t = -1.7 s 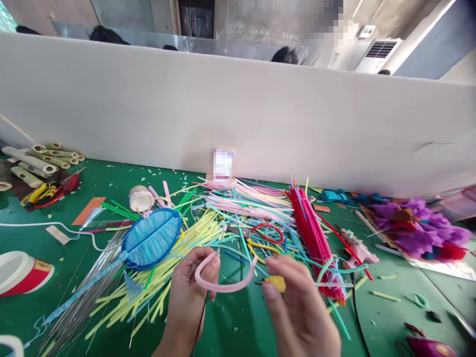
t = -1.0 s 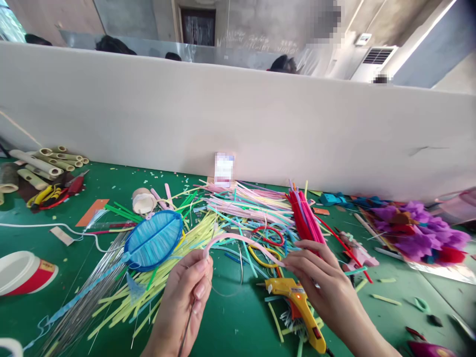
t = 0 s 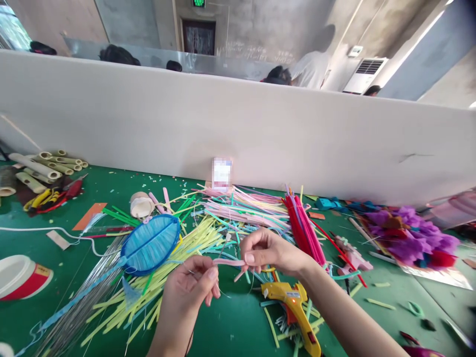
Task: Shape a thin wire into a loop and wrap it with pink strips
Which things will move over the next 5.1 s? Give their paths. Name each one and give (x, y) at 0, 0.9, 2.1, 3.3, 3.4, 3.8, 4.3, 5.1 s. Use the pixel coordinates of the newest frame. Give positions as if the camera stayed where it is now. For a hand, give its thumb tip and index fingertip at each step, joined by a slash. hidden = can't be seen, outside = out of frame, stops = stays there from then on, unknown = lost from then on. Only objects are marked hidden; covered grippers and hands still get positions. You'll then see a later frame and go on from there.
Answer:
pink pipe cleaner: (237, 263) (228, 286) (229, 250) (232, 246) (233, 242) (226, 254) (218, 250) (214, 250)
thin wire loop with stem: (216, 270) (218, 273) (226, 258) (228, 259) (229, 257) (227, 253) (216, 252) (207, 251)
left hand: (220, 263)/(216, 271) (221, 268)/(223, 271) (226, 259)/(228, 264) (208, 264)/(217, 266) (202, 269)/(201, 262) (226, 266)/(228, 262) (214, 256)/(216, 255) (206, 252)/(207, 253)
right hand: (243, 259)/(246, 265) (238, 293)/(237, 297) (232, 275)/(227, 266) (228, 264)/(230, 261) (229, 259)/(232, 257) (217, 259)/(226, 256) (213, 249)/(215, 251) (214, 253)/(207, 246)

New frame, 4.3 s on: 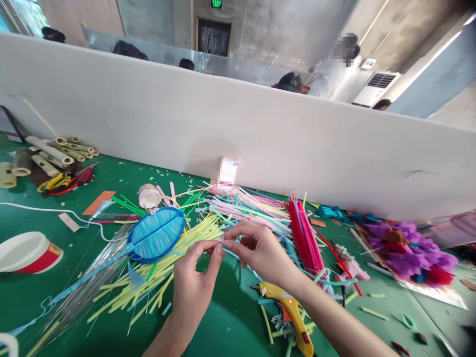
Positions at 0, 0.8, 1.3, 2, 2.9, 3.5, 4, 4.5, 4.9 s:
pink pipe cleaner: (225, 244) (222, 243) (253, 242) (219, 311) (213, 261) (261, 260) (261, 287) (251, 285) (260, 284)
thin wire loop with stem: (223, 245) (215, 243) (200, 240) (212, 245) (209, 261) (217, 263) (221, 262) (226, 277) (231, 274)
left hand: (221, 249)/(222, 248) (215, 244)/(214, 246) (200, 237)/(200, 239) (215, 241)/(213, 248) (211, 253)/(209, 265) (219, 259)/(219, 271) (222, 257)/(222, 271) (227, 268)/(224, 288) (232, 266)/(229, 282)
right hand: (222, 242)/(222, 244) (223, 246)/(215, 239) (302, 250)/(289, 242) (263, 298)/(241, 279) (246, 260)/(238, 258) (299, 241)/(277, 223) (257, 311)/(246, 281) (263, 290)/(256, 297) (265, 291)/(238, 259)

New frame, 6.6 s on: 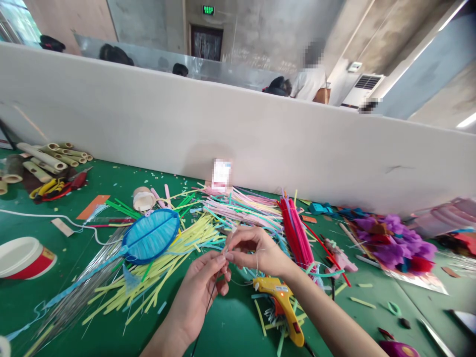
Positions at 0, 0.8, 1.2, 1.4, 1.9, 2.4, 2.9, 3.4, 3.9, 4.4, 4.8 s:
pink pipe cleaner: (226, 249) (225, 234) (225, 233) (225, 232) (227, 236) (229, 239) (226, 240) (228, 235) (251, 233) (243, 272) (254, 243)
thin wire loop with stem: (225, 254) (225, 238) (224, 237) (224, 236) (226, 240) (228, 242) (218, 234) (217, 232) (208, 231) (214, 236) (210, 238)
left hand: (226, 255)/(226, 263) (222, 248)/(230, 238) (222, 242)/(228, 236) (222, 241)/(229, 235) (226, 242)/(230, 240) (231, 245)/(227, 238) (219, 234)/(217, 232) (220, 232)/(216, 230) (213, 226)/(210, 227) (216, 231)/(213, 232) (213, 236)/(209, 235)
right hand: (227, 260)/(226, 255) (225, 235)/(227, 240) (223, 235)/(223, 239) (225, 236)/(224, 238) (228, 238)/(225, 238) (227, 235)/(230, 238) (233, 249)/(228, 245) (238, 238)/(233, 238) (271, 233)/(264, 227) (264, 257)/(243, 241) (268, 229)/(276, 196)

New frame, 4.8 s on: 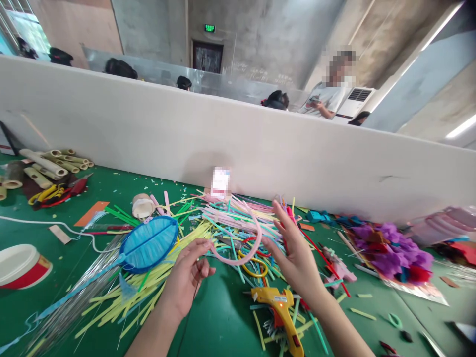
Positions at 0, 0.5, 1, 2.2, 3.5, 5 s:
pink pipe cleaner: (252, 252) (259, 263) (248, 239) (249, 263) (244, 261) (241, 263)
thin wire loop with stem: (209, 246) (228, 268) (211, 250) (226, 255) (232, 254) (239, 264)
left hand: (212, 244)/(208, 243) (231, 262)/(227, 267) (214, 246)/(210, 246) (225, 254)/(224, 255) (234, 252)/(230, 252) (240, 260)/(239, 269)
right hand: (266, 237)/(274, 205) (249, 227)/(239, 224) (260, 253)/(259, 221) (255, 273)/(242, 258) (247, 264)/(244, 267) (241, 263)/(241, 262)

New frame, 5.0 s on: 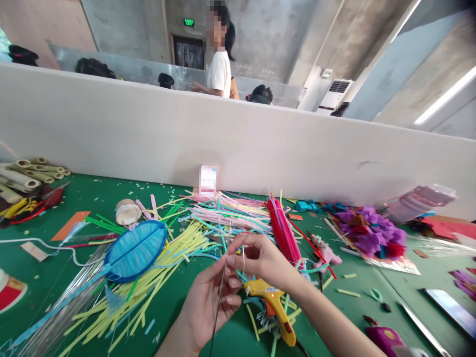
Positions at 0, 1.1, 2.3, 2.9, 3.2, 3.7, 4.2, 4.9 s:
pink pipe cleaner: (228, 260) (222, 249) (220, 245) (236, 247) (254, 239) (230, 252) (234, 244) (222, 252)
thin wire loop with stem: (225, 261) (221, 252) (217, 246) (204, 244) (205, 246) (201, 252) (204, 257) (212, 256)
left hand: (226, 257)/(227, 266) (226, 260)/(222, 249) (218, 243)/(217, 244) (208, 242)/(207, 243) (209, 243)/(209, 246) (201, 247)/(202, 251) (206, 253)/(205, 256) (214, 253)/(213, 258)
right hand: (226, 261)/(227, 259) (220, 244)/(223, 250) (223, 248)/(215, 250) (255, 246)/(252, 249) (275, 240)/(267, 230) (250, 238)/(237, 229) (244, 233)/(235, 233) (227, 260)/(220, 247)

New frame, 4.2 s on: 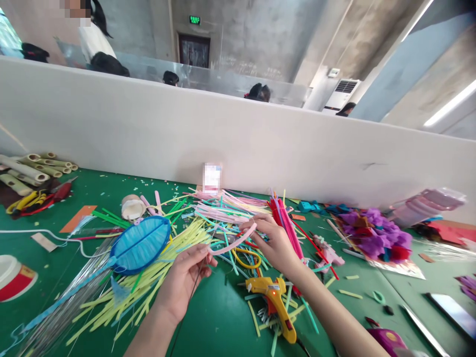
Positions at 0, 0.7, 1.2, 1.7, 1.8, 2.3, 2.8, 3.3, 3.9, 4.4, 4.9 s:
pink pipe cleaner: (238, 241) (226, 248) (226, 250) (222, 249) (224, 241) (219, 237) (217, 233) (236, 233) (240, 243) (236, 256) (245, 238)
thin wire loop with stem: (208, 252) (216, 252) (223, 255) (220, 253) (222, 245) (217, 240) (214, 235) (197, 231) (200, 235) (204, 238) (207, 243)
left hand: (210, 249)/(209, 252) (218, 248)/(217, 254) (221, 257)/(222, 261) (212, 246)/(219, 251) (203, 244)/(207, 241) (218, 238)/(217, 238) (218, 233)/(216, 236) (201, 229)/(198, 232) (205, 233)/(202, 237) (207, 236)/(206, 241) (209, 241)/(209, 246)
right hand: (248, 230)/(239, 230) (231, 256)/(224, 243) (222, 256)/(226, 256) (224, 246)/(225, 249) (225, 240)/(226, 244) (218, 233)/(218, 238) (220, 234)/(214, 235) (264, 236)/(260, 233) (256, 242)/(248, 237) (243, 252)/(232, 250) (258, 235)/(250, 217)

